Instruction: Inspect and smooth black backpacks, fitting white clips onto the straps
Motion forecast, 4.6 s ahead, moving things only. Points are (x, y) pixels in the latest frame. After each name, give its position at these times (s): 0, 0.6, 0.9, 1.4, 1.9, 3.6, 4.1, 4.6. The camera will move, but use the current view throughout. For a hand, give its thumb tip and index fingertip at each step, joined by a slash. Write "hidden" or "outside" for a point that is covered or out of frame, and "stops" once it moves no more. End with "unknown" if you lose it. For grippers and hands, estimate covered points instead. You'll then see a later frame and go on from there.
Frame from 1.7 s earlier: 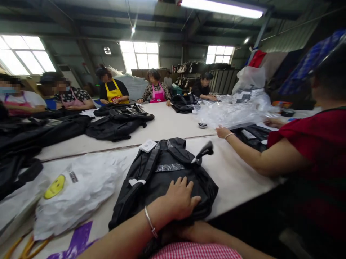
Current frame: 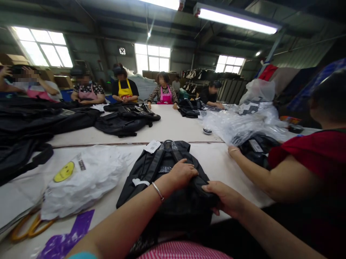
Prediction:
black backpack with white strap clips: (167, 183) (168, 182) (166, 184) (169, 184) (169, 185) (169, 182) (175, 176) (177, 172)
left hand: (193, 180)/(199, 179) (141, 194)/(145, 181) (136, 225)/(140, 198) (129, 229)/(130, 194) (127, 209)/(139, 198) (167, 206)/(175, 196) (189, 203)/(194, 201) (148, 172)/(142, 170)
right hand: (202, 188)/(203, 195) (207, 191)/(217, 202) (197, 201)/(190, 186) (208, 225)/(204, 190) (207, 206)/(200, 200) (217, 203)/(207, 202) unknown

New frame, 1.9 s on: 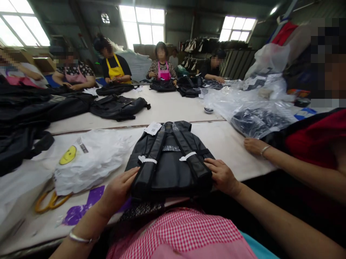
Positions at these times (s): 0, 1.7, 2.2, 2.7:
black backpack with white strap clips: (171, 160) (171, 158) (177, 153) (178, 150)
left hand: (133, 182)/(143, 173) (171, 178)/(177, 170) (191, 175)/(195, 173) (150, 150)/(144, 149)
right hand: (208, 177)/(201, 172) (218, 173)/(207, 173) unknown

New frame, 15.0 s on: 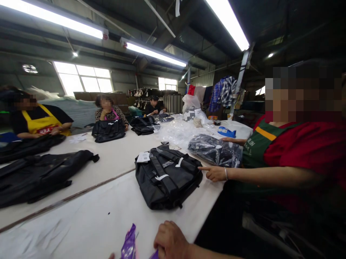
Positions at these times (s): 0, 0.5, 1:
right hand: (159, 252)/(156, 248) (161, 237)/(155, 235) (165, 208)/(162, 194)

